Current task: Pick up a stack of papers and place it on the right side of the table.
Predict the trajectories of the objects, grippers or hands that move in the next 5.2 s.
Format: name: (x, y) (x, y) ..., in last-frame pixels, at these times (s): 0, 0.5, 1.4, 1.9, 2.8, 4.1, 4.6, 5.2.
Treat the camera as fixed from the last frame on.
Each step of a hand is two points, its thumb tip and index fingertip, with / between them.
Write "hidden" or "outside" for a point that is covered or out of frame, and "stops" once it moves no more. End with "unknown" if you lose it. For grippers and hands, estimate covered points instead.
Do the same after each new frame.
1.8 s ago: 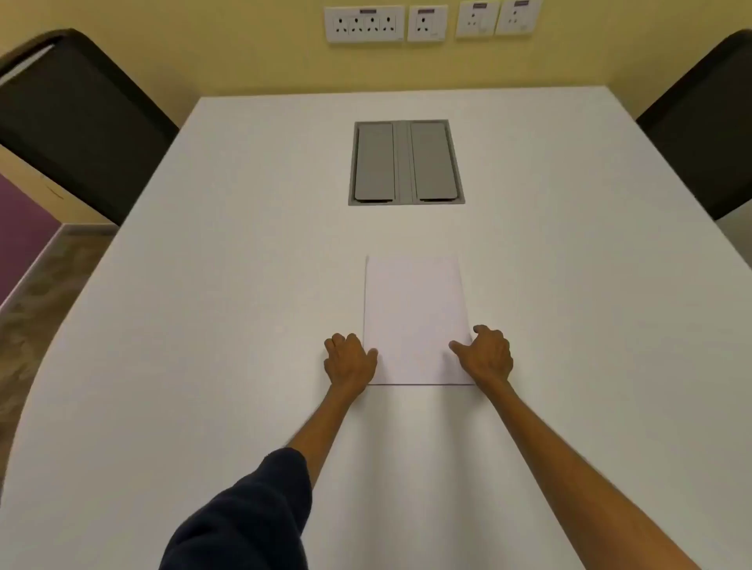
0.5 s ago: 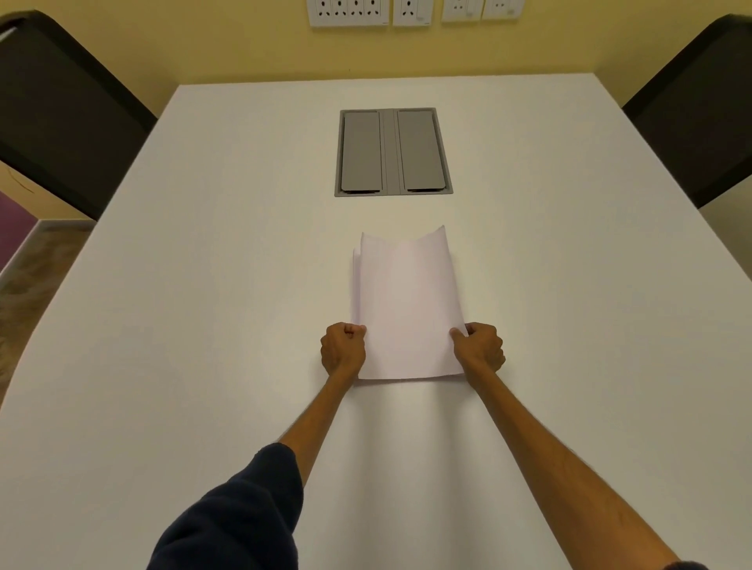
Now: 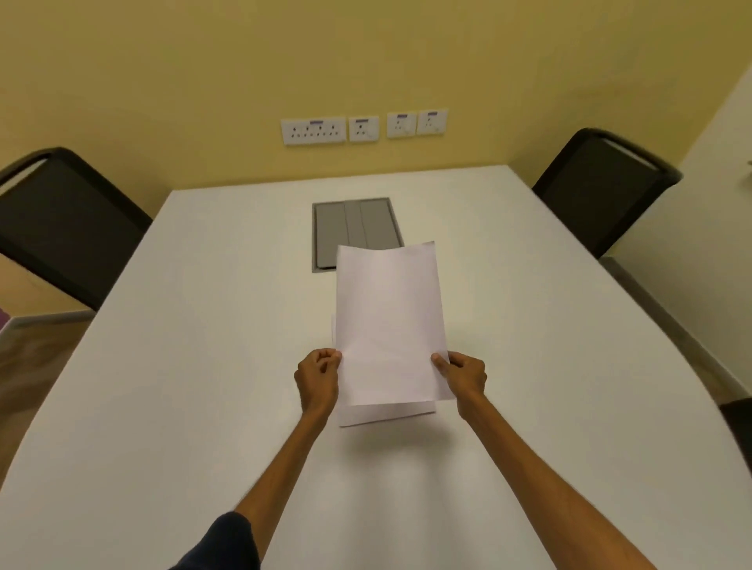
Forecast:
stack of white paper: (390, 326) (432, 319) outside outside outside (680, 428) (643, 450) (628, 456)
left hand: (337, 355)/(336, 358) (351, 363)/(347, 357) outside outside outside outside/(739, 523) (694, 518)/(689, 526) (681, 520)/(676, 533)
right hand: (434, 357)/(441, 356) (491, 382)/(497, 376) outside outside outside (744, 409)/(736, 404) (688, 424)/(695, 415) (679, 432)/(673, 421)

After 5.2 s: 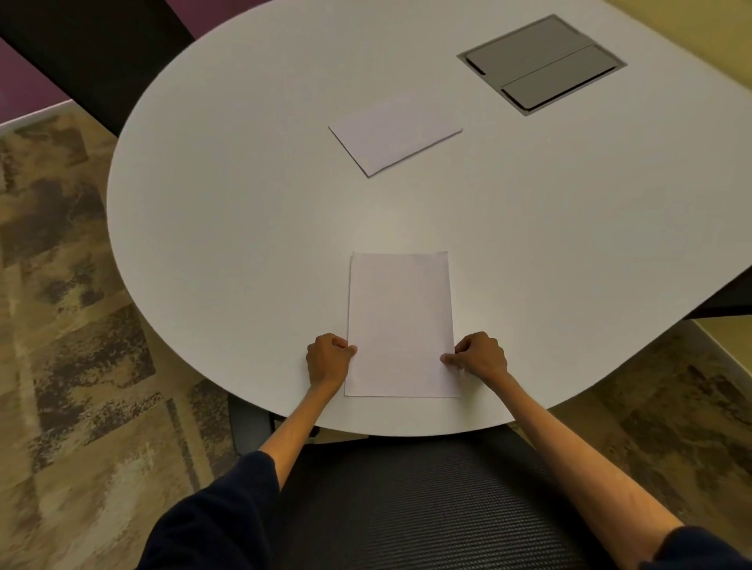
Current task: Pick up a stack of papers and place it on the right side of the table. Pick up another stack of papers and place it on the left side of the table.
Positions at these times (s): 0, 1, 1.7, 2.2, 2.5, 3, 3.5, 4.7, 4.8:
stack of white paper: (401, 323) (398, 323) (400, 305) stops
left hand: (355, 348)/(346, 348) (366, 368)/(358, 313) (363, 315)/(324, 270) (223, 284)/(142, 218) outside outside outside outside outside
right hand: (443, 361)/(456, 361) (438, 373)/(441, 312) (416, 301)/(437, 267) (336, 233)/(376, 164) (116, 256)/(164, 160) outside outside outside/(22, 18) (4, 30)/(53, 21)

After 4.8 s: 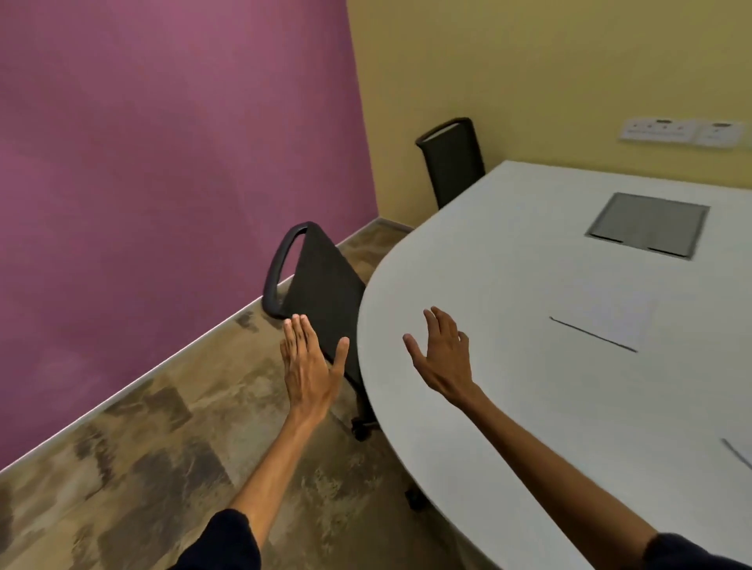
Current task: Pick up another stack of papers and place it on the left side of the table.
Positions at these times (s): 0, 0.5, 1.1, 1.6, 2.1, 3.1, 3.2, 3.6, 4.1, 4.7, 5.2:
stack of white paper: (604, 314) (604, 314) (604, 314) (604, 314) (604, 314) (612, 300) (616, 294) (645, 261) (690, 239) outside outside
left hand: (343, 339)/(300, 317) (452, 287)/(424, 263) (527, 274)/(517, 255) (559, 282)/(554, 284) (570, 301)/(556, 297) (571, 292)/(561, 296) (574, 288)/(564, 293) (591, 261)/(582, 275) (610, 252)/(607, 256) (686, 314)/(685, 314) outside
right hand: (409, 334)/(427, 313) (515, 291)/(531, 284) (606, 282)/(623, 282) (637, 308)/(650, 306) (627, 327)/(650, 328) (648, 322)/(648, 324) (653, 318)/(653, 320) (690, 291)/(692, 293) (751, 284)/outside outside outside

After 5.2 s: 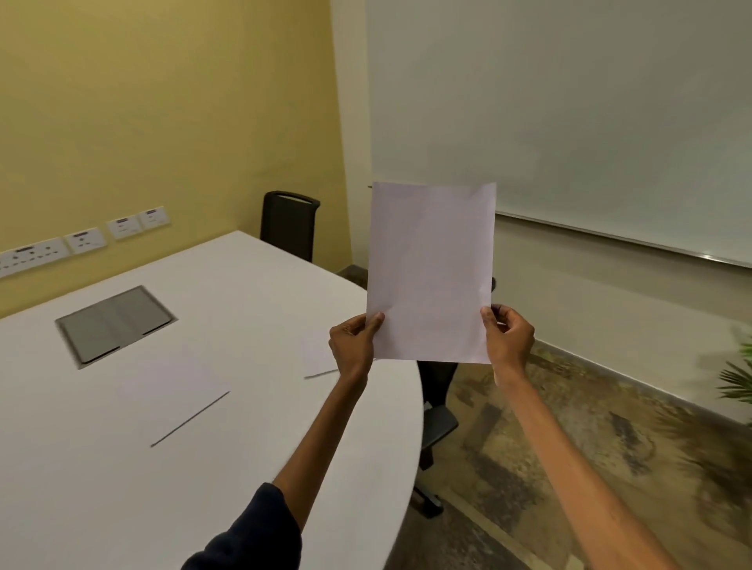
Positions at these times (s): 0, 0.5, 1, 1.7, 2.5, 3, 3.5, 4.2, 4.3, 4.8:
stack of white paper: (431, 273) (552, 254) (569, 224) (511, 179) (426, 167) (368, 163) (317, 159) (261, 177) (255, 182) (252, 221)
left hand: (382, 314)/(376, 314) (509, 291)/(510, 293) (532, 249)/(535, 251) (494, 200)/(497, 203) (423, 181)/(421, 185) (368, 176)/(371, 182) (322, 170)/(326, 178) (274, 189)/(276, 195) (269, 195)/(273, 200) (270, 229)/(276, 231)
right hand: (485, 308)/(486, 308) (608, 287)/(607, 287) (611, 250)/(611, 249) (541, 192)/(539, 193) (448, 173)/(446, 175) (387, 168)/(387, 171) (333, 162)/(332, 164) (271, 177)/(269, 180) (262, 182)/(261, 184) (252, 220)/(249, 223)

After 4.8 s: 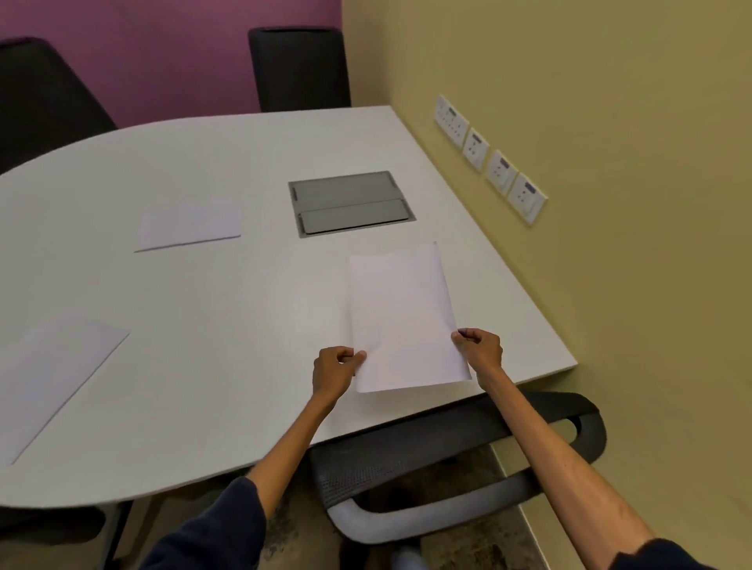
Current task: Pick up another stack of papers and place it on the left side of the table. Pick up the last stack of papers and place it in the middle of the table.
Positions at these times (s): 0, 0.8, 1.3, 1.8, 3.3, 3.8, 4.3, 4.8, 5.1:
stack of white paper: (403, 317) (385, 338) (387, 341) (387, 337) (387, 334) (387, 334) hidden hidden hidden
left hand: (364, 353)/(359, 367) (353, 374)/(350, 385) (356, 378)/(349, 389) (355, 373)/(344, 383) (351, 324)/(317, 298) (204, 360)/(130, 347) outside unknown
right hand: (454, 336)/(458, 334) (425, 349)/(428, 347) (426, 354)/(432, 353) (425, 352)/(435, 351) (380, 307)/(382, 287) (245, 299)/(245, 269) outside outside unknown

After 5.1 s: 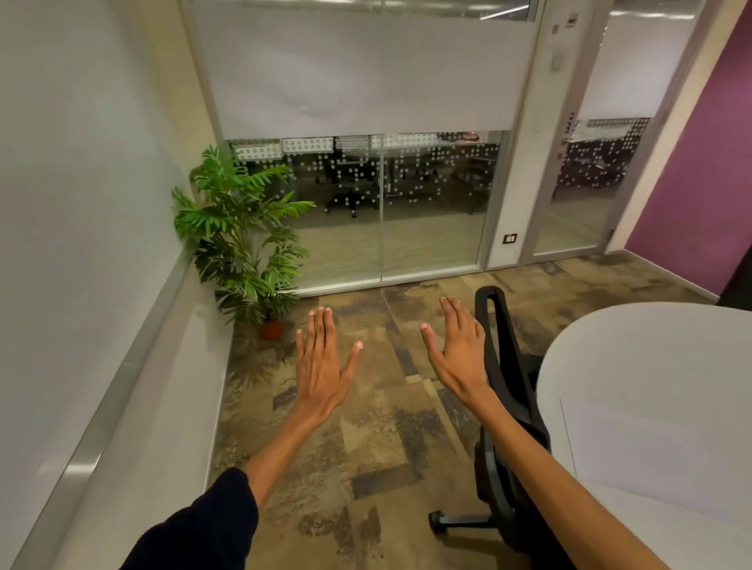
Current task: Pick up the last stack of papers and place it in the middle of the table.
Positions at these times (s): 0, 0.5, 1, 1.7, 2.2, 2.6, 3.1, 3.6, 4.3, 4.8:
left hand: (356, 344)/(324, 311) (343, 256)/(324, 237) (350, 213)/(337, 202) (407, 183)/(398, 175) (461, 170)/(456, 162) (507, 169)/(505, 163) (576, 181)/(583, 175) (673, 205)/(689, 200) outside outside
right hand: (426, 325)/(443, 300) (404, 245)/(417, 229) (396, 207)/(407, 198) (439, 183)/(451, 179) (489, 173)/(503, 169) (532, 178)/(547, 177) (595, 194)/(612, 196) (695, 219)/(717, 226) outside outside

